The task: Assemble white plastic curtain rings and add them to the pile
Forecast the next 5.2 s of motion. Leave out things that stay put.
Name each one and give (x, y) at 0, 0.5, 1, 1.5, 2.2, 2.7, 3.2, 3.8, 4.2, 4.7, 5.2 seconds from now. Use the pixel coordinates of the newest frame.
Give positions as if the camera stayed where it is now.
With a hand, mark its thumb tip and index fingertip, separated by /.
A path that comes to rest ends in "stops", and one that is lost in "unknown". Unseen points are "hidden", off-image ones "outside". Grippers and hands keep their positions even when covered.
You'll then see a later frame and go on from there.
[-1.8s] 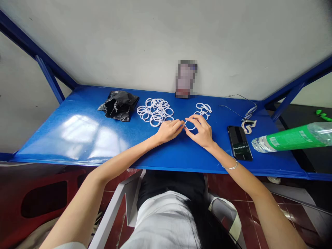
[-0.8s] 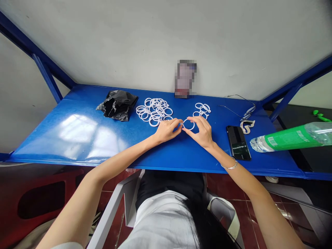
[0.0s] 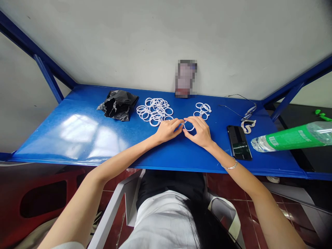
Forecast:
left hand: (182, 125)/(183, 122) (182, 124)/(183, 122) (184, 125)/(182, 122) (183, 125)/(181, 125) (184, 126)/(184, 124) (184, 126)/(183, 126) (183, 127)/(183, 127) (183, 127)/(183, 128) (184, 126)/(182, 126) (183, 119)/(181, 121) (187, 122)/(184, 132)
right hand: (185, 128)/(183, 120) (185, 127)/(183, 118) (186, 126)/(183, 123) (186, 126)/(183, 124) (187, 126)/(185, 126) (187, 127)/(185, 126) (187, 127)/(185, 127) (187, 127)/(185, 127) (186, 127)/(183, 123) (188, 123)/(184, 118) (187, 124)/(182, 123)

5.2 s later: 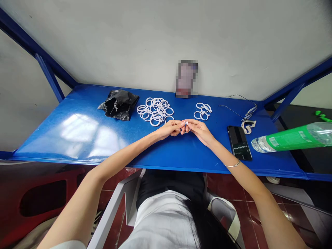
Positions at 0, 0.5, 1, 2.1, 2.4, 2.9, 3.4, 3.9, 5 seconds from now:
left hand: (188, 122)/(184, 132) (187, 123)/(180, 133) (187, 126)/(180, 134) (187, 128)/(180, 137) (188, 128)/(179, 136) (188, 129)/(179, 136) (188, 129)/(179, 136) (187, 129)/(179, 136) (188, 126)/(181, 135)
right hand: (187, 124)/(182, 123) (187, 124)/(189, 131) (188, 126)/(188, 130) (187, 129)/(189, 133) (187, 129)/(189, 133) (187, 129)/(188, 132) (187, 129)/(189, 133) (186, 129)/(189, 133) (189, 126)/(188, 131)

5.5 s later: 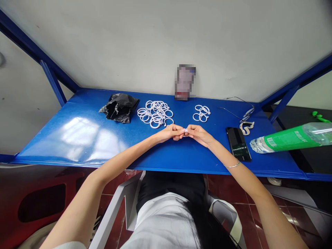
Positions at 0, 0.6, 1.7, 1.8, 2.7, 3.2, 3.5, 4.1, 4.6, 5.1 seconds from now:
left hand: (187, 130)/(180, 138) (187, 131)/(179, 139) (188, 131)/(179, 138) (187, 131)/(179, 138) (188, 130)/(180, 138) (185, 127)/(184, 132) (184, 123)/(183, 126) (185, 123)/(183, 124) (190, 133)/(187, 124) (190, 132)/(188, 127)
right hand: (187, 130)/(187, 134) (185, 131)/(187, 135) (185, 131)/(188, 135) (185, 131)/(188, 135) (187, 131)/(188, 134) (190, 126)/(190, 130) (187, 126)/(186, 128) (186, 126)/(185, 124) (187, 126)/(189, 126) (187, 127)/(189, 128)

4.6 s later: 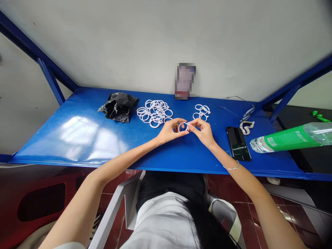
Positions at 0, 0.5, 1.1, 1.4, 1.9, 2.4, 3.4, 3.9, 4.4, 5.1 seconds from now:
left hand: (190, 133)/(187, 123) (190, 131)/(188, 126) (188, 131)/(189, 125) (189, 131)/(188, 125) (189, 131)/(187, 125) (187, 131)/(187, 125) (185, 129)/(188, 117) (188, 130)/(186, 116) (188, 132)/(184, 122) (188, 134)/(184, 125)

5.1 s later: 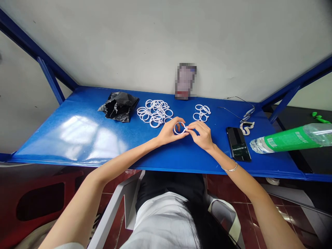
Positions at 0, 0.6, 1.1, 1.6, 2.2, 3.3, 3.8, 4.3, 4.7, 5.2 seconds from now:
left hand: (189, 134)/(184, 125) (189, 134)/(182, 126) (189, 136)/(182, 127) (189, 137)/(182, 128) (190, 137)/(183, 128) (188, 133)/(186, 123) (187, 133)/(186, 124) (187, 134)/(186, 113) (188, 137)/(189, 118) (188, 137)/(189, 117)
right hand: (187, 129)/(186, 131) (185, 130)/(184, 128) (186, 130)/(184, 132) (186, 130)/(185, 133) (186, 130)/(185, 133) (186, 130)/(184, 131) (185, 130)/(184, 126) (185, 134)/(181, 122) (184, 136)/(182, 128) (185, 137)/(181, 127)

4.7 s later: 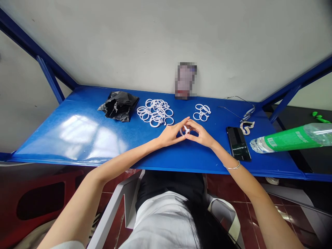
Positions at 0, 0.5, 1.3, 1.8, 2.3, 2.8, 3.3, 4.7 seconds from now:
left hand: (188, 136)/(189, 117) (188, 137)/(189, 117) (189, 139)/(191, 118) (188, 136)/(187, 115) (187, 131)/(187, 117) (187, 130)/(185, 121) (186, 129)/(187, 118) (187, 131)/(188, 124)
right hand: (184, 135)/(182, 127) (185, 136)/(181, 127) (184, 135)/(182, 130) (184, 133)/(180, 124) (187, 126)/(186, 122) stops

